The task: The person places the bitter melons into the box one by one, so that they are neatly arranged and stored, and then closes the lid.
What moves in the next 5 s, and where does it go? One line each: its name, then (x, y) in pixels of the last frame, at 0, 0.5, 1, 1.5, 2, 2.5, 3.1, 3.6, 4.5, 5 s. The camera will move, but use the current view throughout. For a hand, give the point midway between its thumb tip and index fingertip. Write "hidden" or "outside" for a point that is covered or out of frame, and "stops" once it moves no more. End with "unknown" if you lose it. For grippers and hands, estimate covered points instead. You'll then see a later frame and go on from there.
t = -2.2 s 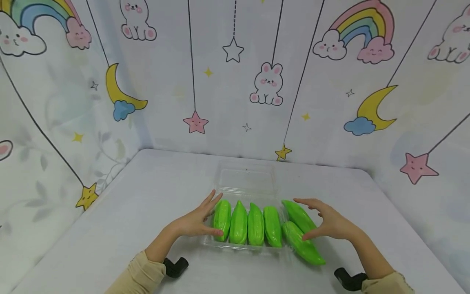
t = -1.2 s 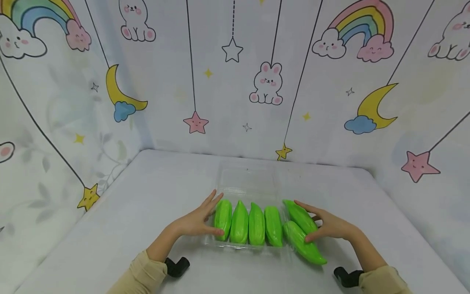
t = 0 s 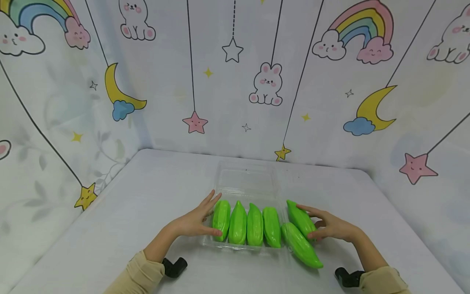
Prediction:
green bitter melon: (301, 219) (302, 218) (306, 214) (306, 211) (303, 210) (295, 208) (285, 207) (274, 207) (254, 210) (246, 212)
right hand: (304, 220) (305, 218) (308, 216) (307, 212) (302, 211) (295, 208) (283, 208) (272, 208) (251, 210) (243, 212)

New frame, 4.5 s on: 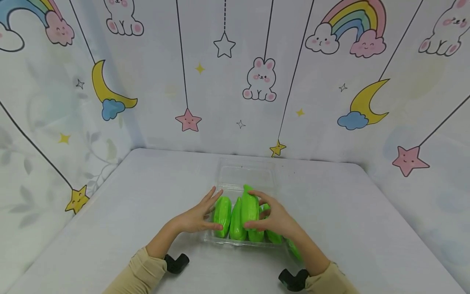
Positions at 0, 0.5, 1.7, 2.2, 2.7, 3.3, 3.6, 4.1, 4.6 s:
green bitter melon: (250, 208) (242, 211) (231, 212) stops
right hand: (247, 209) (239, 211) (225, 211) (226, 211) (231, 209) (242, 208) (248, 207) (263, 204) (275, 204)

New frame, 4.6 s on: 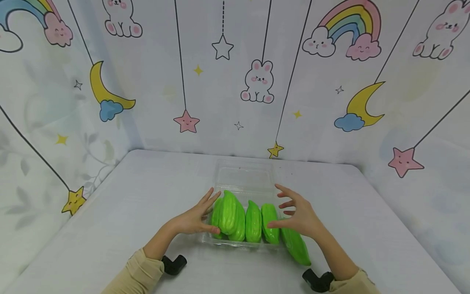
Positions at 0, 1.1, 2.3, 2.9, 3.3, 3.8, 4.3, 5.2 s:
green bitter melon: (295, 244) (295, 244) (295, 244) (295, 244) (296, 245) (297, 243) (300, 238) (305, 227)
right hand: (273, 205) (288, 213) (293, 226) (294, 234) (293, 237) (294, 235) (297, 230) (303, 219)

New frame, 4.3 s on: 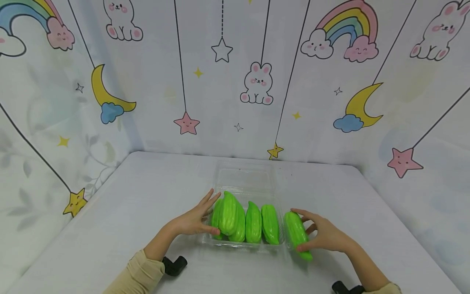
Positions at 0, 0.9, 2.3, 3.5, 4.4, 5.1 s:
green bitter melon: (297, 235) (302, 224) (290, 217) (269, 213) (251, 212) (247, 211)
right hand: (296, 230) (302, 219) (289, 212) (267, 207) (249, 207) (244, 205)

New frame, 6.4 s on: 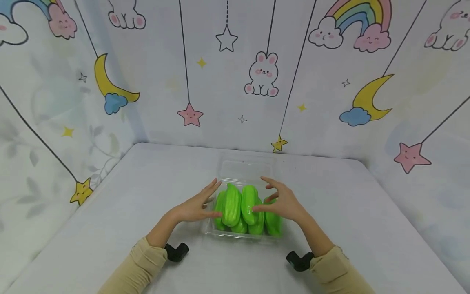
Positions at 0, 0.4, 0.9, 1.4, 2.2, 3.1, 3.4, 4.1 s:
clear plastic box's hinged lid: (248, 168) (248, 168) (248, 168) (248, 168) (248, 167) (251, 153) (255, 151) (255, 164)
left hand: (223, 197) (219, 184) (217, 170) (219, 170) (220, 174) (221, 167) (222, 166) (218, 174)
right hand: (258, 193) (270, 186) (280, 178) (285, 178) (281, 181) (283, 176) (285, 176) (287, 183)

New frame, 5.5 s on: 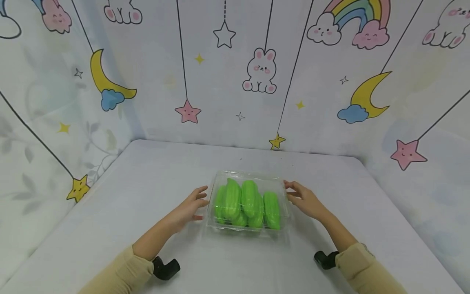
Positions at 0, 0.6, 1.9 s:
left hand: (208, 194) (209, 209) (209, 220)
right hand: (286, 192) (294, 192) (290, 232)

